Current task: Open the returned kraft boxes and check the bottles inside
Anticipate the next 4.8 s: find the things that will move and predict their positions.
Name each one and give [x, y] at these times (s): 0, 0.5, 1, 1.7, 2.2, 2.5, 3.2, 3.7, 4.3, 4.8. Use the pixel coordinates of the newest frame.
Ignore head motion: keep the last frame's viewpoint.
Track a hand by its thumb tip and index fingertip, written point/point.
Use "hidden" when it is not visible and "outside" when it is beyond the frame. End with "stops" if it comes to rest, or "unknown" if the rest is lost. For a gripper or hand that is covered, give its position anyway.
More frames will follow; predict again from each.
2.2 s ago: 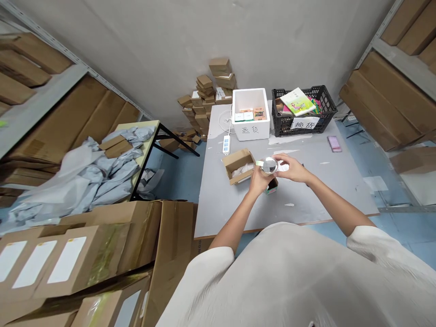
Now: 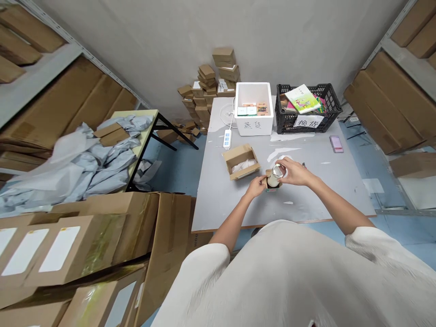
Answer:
pale bottle with silver cap: [276, 174] [275, 179] [273, 181] [272, 184] hidden hidden hidden hidden hidden hidden
left hand: [263, 186]/[267, 176] [265, 187]/[267, 176] [265, 187]/[267, 177] [267, 186]/[265, 176] [268, 187]/[268, 185] [267, 184]/[269, 184] [272, 191]/[270, 181] [271, 191]/[271, 182] [270, 192]/[270, 179] [273, 184]/[268, 169]
right hand: [280, 180]/[275, 166] [277, 183]/[275, 172] [274, 189]/[272, 178] [276, 183]/[276, 172] [278, 182]/[278, 176] [280, 182]/[278, 177] [277, 192]/[276, 183] [277, 192]/[276, 183] [277, 192]/[275, 183] [281, 181]/[278, 172]

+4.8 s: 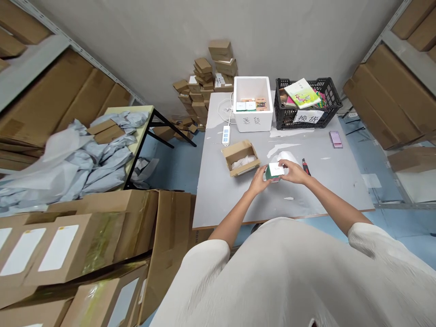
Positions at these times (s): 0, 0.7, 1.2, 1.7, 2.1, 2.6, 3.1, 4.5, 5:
green and white product carton: [275, 171] [277, 133] [263, 89] [259, 106] [266, 105] stops
open kraft box with white padding: [242, 158] [239, 157] [238, 155] [238, 155] [239, 155] [240, 160] [268, 156] [391, 173] [384, 178]
left hand: [273, 180]/[269, 165] [254, 170]/[256, 163] [249, 158]/[252, 154] [245, 157]/[249, 154] [239, 160]/[242, 156] [235, 175]/[236, 169] [258, 172]/[259, 163] [370, 167]/[374, 161] [332, 167]/[334, 157]
right hand: [282, 177]/[278, 167] [283, 137]/[284, 126] [266, 94]/[268, 84] [260, 112]/[261, 107] [257, 126]/[257, 125] [251, 158]/[253, 155] [282, 159]/[287, 151] [390, 180]/[388, 176] [353, 169]/[350, 165]

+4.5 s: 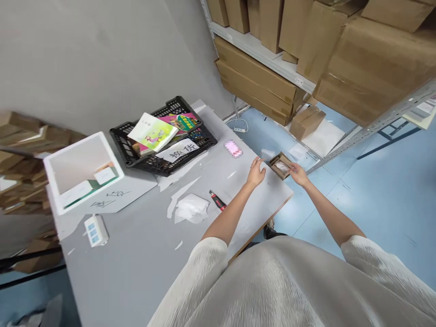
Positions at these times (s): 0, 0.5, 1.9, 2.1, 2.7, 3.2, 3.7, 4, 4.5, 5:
open kraft box with white padding: [281, 165] [274, 178] hidden hidden hidden hidden hidden hidden hidden hidden
long taped kraft box with white label: hidden hidden outside outside outside outside outside outside [143, 286] [149, 266]
left hand: [264, 169]/[265, 161] [222, 201]/[219, 189] outside outside outside outside outside outside [154, 300]/[131, 295] [143, 293]/[133, 278]
right hand: [287, 169]/[287, 163] [246, 187]/[245, 182] outside outside outside outside outside outside [155, 282]/[155, 265] [161, 266]/[161, 247]

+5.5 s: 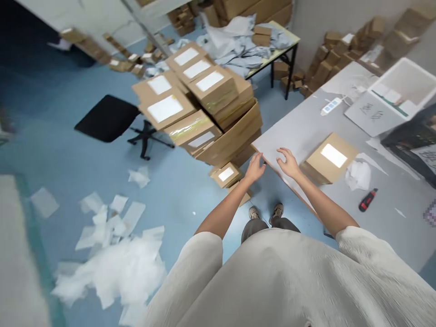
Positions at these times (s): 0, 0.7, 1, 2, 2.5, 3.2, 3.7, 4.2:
squarish kraft box with white label: [243, 196] [243, 196] [240, 193] [244, 185] [272, 164] [284, 151] [292, 138] [298, 124]
left hand: [263, 165]/[264, 153] [229, 204]/[226, 197] [236, 201]/[231, 197] unknown
right hand: [277, 158]/[275, 150] [242, 193]/[243, 188] [243, 193]/[244, 188] [246, 195]/[249, 189] [274, 176]/[278, 172] [277, 169]/[285, 156] [292, 157]/[293, 149] [309, 159]/[316, 150]

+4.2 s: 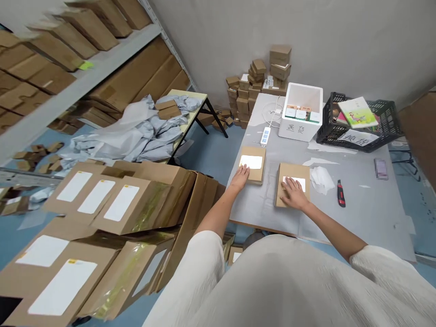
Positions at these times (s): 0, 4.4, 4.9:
long taped kraft box with white label: [293, 185] [303, 179] [301, 190]
right hand: [281, 196]/[281, 183] [334, 177]/[326, 175] [326, 186]/[320, 190]

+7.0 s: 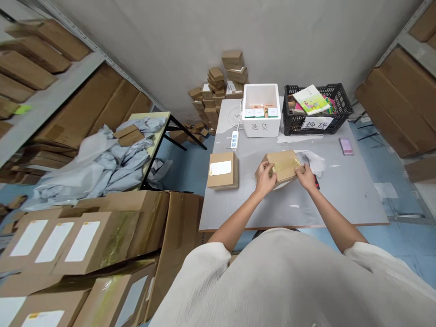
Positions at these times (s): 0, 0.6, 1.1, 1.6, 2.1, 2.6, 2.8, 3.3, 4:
red and black utility knife: [316, 183] [316, 183] [316, 183] [316, 183] [320, 175] [321, 174] [321, 180] [302, 164] [258, 173]
left hand: [274, 173]/[275, 165] [279, 170]/[281, 162] [266, 171]/[260, 164] [262, 177]/[264, 172] [261, 176]/[262, 174] [260, 176]/[261, 174] [260, 176]/[261, 174] [261, 176]/[260, 171] [265, 180]/[262, 170]
right hand: [296, 169]/[301, 162] [295, 168]/[300, 159] [297, 176]/[296, 171] [297, 181]/[298, 172] [315, 182]/[318, 183] [312, 187]/[314, 186] [314, 191]/[317, 189] [304, 172]/[301, 173] [279, 174]/[277, 173]

